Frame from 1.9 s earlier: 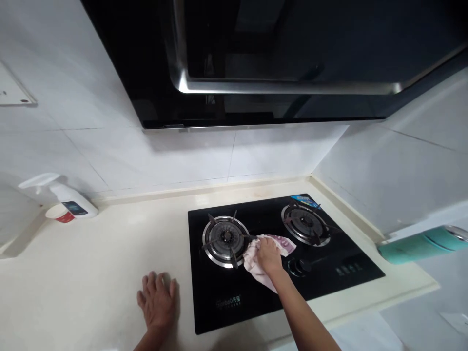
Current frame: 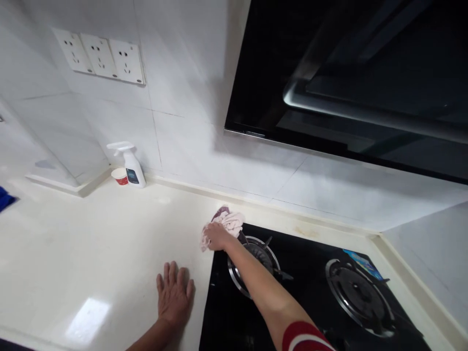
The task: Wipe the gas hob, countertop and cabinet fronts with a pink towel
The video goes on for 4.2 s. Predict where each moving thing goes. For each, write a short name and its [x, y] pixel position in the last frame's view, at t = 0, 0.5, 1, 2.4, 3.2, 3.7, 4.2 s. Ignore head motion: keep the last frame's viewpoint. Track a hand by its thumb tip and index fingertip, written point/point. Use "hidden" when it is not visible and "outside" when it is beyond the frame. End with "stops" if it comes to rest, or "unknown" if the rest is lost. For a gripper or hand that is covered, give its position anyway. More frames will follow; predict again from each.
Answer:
pink towel: [223, 226] [211, 252] [213, 250] [201, 280] [210, 300] [190, 256] [174, 317]
left hand: [187, 281]/[182, 270] [186, 279]/[182, 267] [200, 260]/[197, 245] [225, 285]/[226, 268] [234, 319]/[241, 307] [211, 243]/[205, 234] [187, 322]/[190, 293]
right hand: [210, 245]/[205, 236] [200, 292]/[192, 273] [272, 312]/[271, 300] [269, 305]/[270, 293] [271, 303]/[271, 289] [271, 304]/[271, 291] [268, 309]/[270, 296]

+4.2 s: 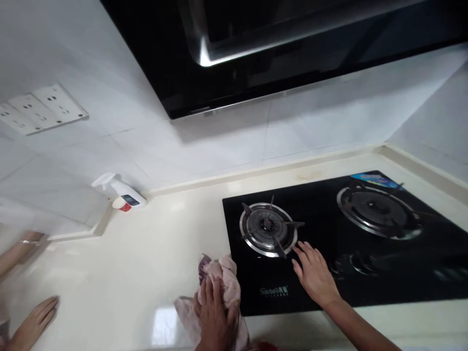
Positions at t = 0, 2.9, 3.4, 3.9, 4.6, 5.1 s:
pink towel: [213, 300] [211, 295] [209, 297] [239, 296] [294, 297] [277, 295]
left hand: [227, 300]/[219, 276] [235, 298]/[226, 288] [228, 283]/[223, 267] [250, 349]/[230, 294] [218, 293]/[211, 276] [214, 292]/[208, 276]

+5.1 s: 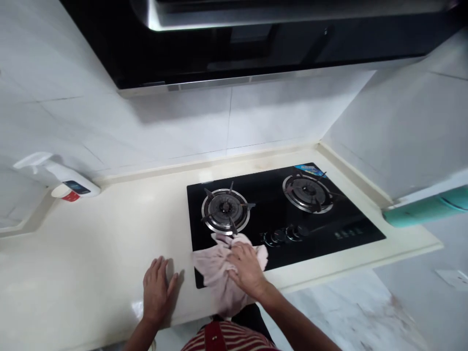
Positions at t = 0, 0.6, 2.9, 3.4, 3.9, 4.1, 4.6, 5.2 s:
pink towel: [229, 268] [251, 234] [267, 179] [262, 200] [283, 210] [283, 210] [266, 206] [256, 243]
right hand: [228, 269]/[225, 260] [253, 221]/[251, 213] [262, 173]/[268, 169] [262, 198]/[263, 191] [288, 209]/[289, 202] [291, 211]/[291, 204] [259, 208]/[252, 201] [250, 255]/[241, 246]

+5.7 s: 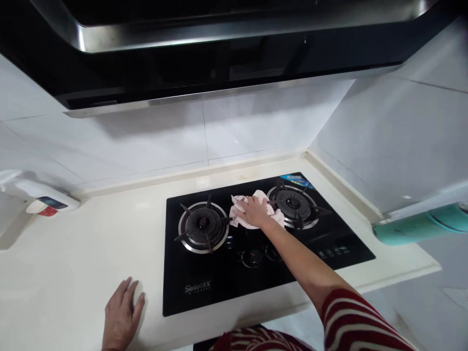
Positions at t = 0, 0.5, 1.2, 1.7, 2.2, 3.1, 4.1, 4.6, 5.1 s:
pink towel: [254, 212] [272, 228] [300, 251] [347, 253] [283, 280] [271, 215] [241, 231] [243, 218] [245, 187]
left hand: [139, 295]/[136, 283] [139, 294]/[137, 281] [140, 293]/[138, 280] [141, 291]/[137, 280] [142, 291]/[139, 279] [142, 291]/[140, 279] [140, 293]/[139, 279] [165, 266]/[162, 257] unknown
right hand: [237, 213]/[237, 203] [260, 236]/[258, 230] [289, 241]/[290, 236] [340, 233]/[347, 229] [267, 273]/[272, 270] [274, 215]/[280, 206] [235, 248]/[233, 233] [235, 221]/[238, 211] [240, 187]/[242, 182]

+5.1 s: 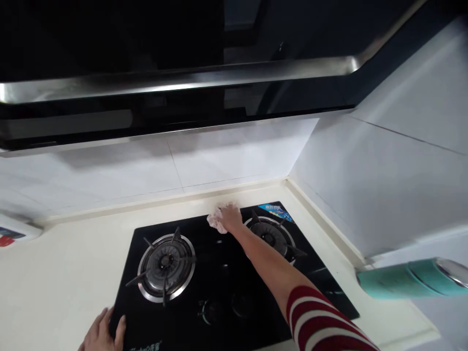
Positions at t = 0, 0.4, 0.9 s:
pink towel: [222, 217] [242, 202] [219, 218]
right hand: [215, 218]/[220, 211] [239, 203]/[244, 198] [212, 222]/[214, 214]

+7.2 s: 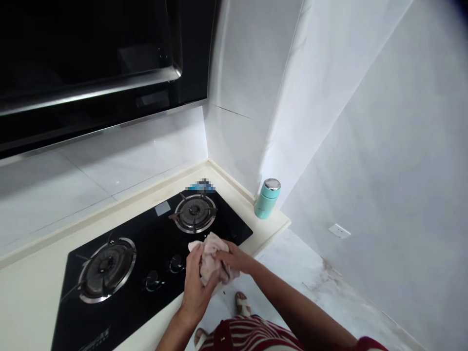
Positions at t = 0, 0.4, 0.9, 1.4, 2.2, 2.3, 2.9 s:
pink towel: [212, 258] [220, 232] [228, 221] [218, 253] [234, 225] [232, 219] [208, 265]
left hand: [213, 269]/[204, 248] [223, 245]/[221, 229] [251, 227]/[243, 209] [236, 268]/[231, 247] [251, 231]/[242, 215] [251, 222]/[241, 208] [228, 272]/[216, 257]
right hand: [213, 254]/[210, 246] [248, 230]/[245, 223] [258, 237]/[252, 232] [257, 235]/[253, 232] [254, 230]/[248, 224] [254, 230]/[250, 221] [254, 233]/[250, 225]

